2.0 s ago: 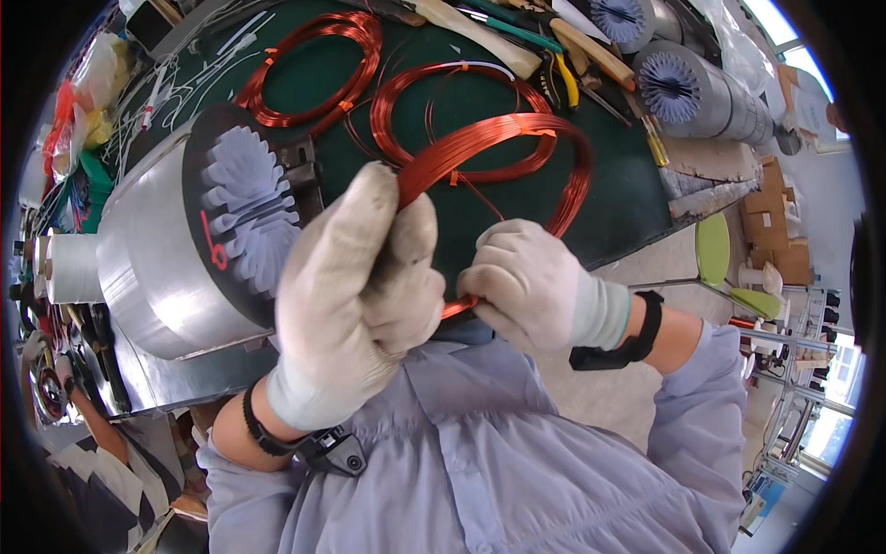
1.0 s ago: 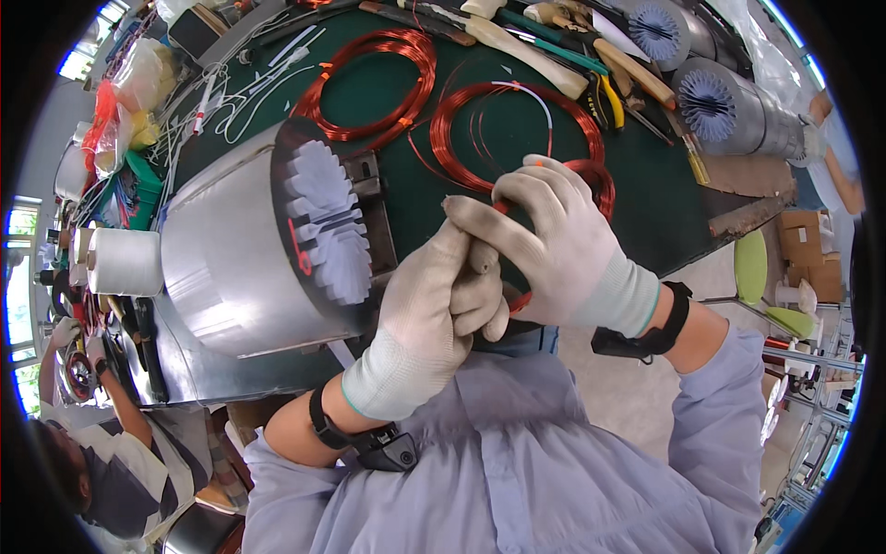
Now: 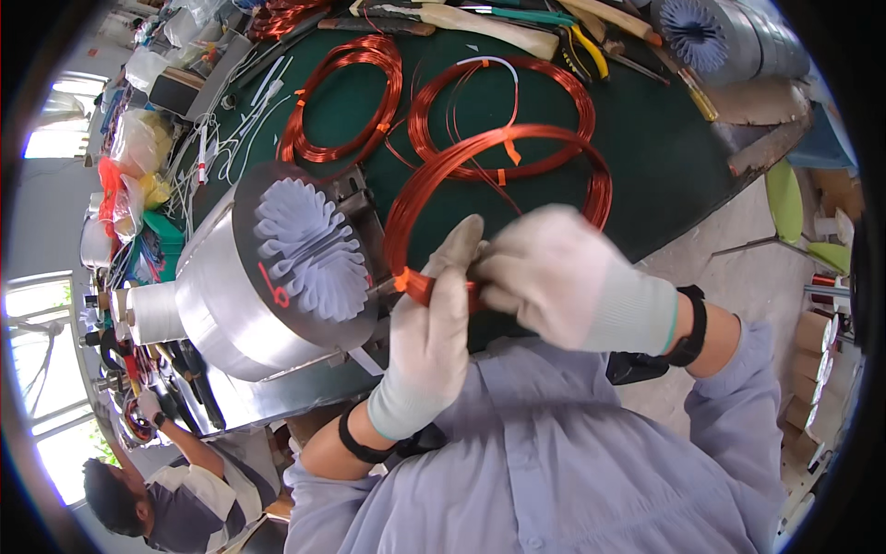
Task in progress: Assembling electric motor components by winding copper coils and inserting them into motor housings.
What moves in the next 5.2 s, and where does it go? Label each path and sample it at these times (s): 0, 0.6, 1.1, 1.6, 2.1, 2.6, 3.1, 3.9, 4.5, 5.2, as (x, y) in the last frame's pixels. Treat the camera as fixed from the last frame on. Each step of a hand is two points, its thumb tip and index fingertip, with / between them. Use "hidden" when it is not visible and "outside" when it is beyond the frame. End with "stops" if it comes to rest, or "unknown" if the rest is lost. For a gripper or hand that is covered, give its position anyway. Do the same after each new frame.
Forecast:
copper wire coil with orange ties: (498, 215) (481, 181) (458, 185) (445, 205) (449, 207) (445, 217) (449, 182) (449, 195) (426, 190) (417, 217)
steel motor stator housing with white slot liners, marked 6: (274, 271) (274, 271) (274, 271) (279, 280) (285, 307) (279, 319) (279, 305) (290, 297) (290, 297) (280, 317)
left hand: (446, 274)/(470, 230) (499, 500)/(490, 506) (186, 401)/(163, 368) (257, 359)/(203, 366) (255, 317)/(208, 303) (213, 304)/(178, 282) (246, 269)/(216, 243) (355, 188)/(350, 180) (360, 192)/(366, 167) (199, 342)/(202, 316)
right hand: (492, 285)/(504, 281) (428, 249)/(437, 248) (398, 256)/(407, 259) (380, 269)/(397, 267) (390, 269)/(386, 245) (397, 277)/(383, 256) (418, 267)/(411, 258) (409, 285)/(391, 266) (433, 245)/(414, 137) (399, 269)/(331, 222)

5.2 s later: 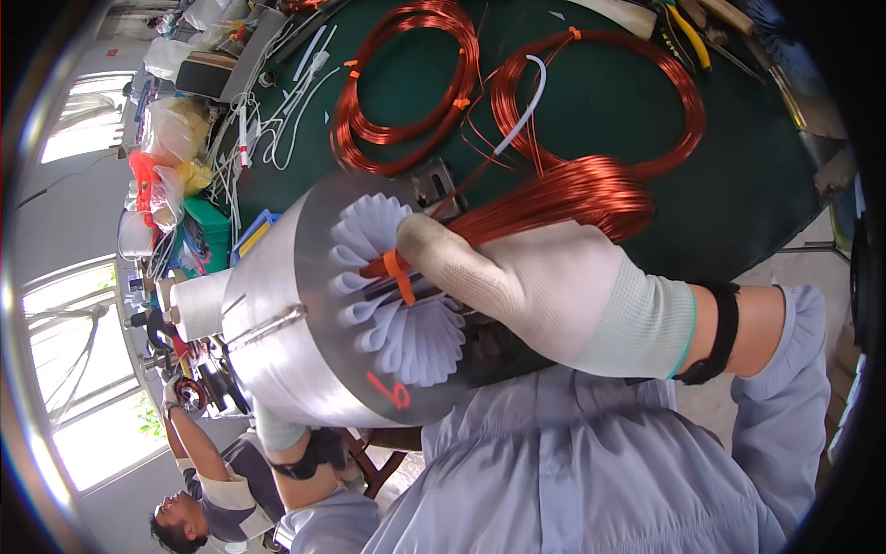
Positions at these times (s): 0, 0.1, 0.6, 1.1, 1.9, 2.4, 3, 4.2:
copper wire coil with orange ties: (519, 224) (526, 223) (450, 233) (434, 245) (451, 245) (425, 255) (425, 243) (442, 233)
steel motor stator housing with white slot liners, marked 6: (343, 302) (349, 290) (352, 276) (349, 275) (356, 292) (356, 292) hidden (360, 277)
left hand: (255, 334)/(257, 305) (250, 326)/(253, 297) (263, 260)/(266, 231) (260, 313)/(259, 280) (297, 294)/(291, 260) (303, 295)/(295, 260) unknown
right hand: (493, 282)/(415, 228) (493, 281)/(418, 227) (476, 224)/(426, 197) (455, 222)/(446, 201) (495, 221)/(465, 201) (478, 238)/(463, 227) (474, 241)/(434, 205) (480, 212)/(440, 183)

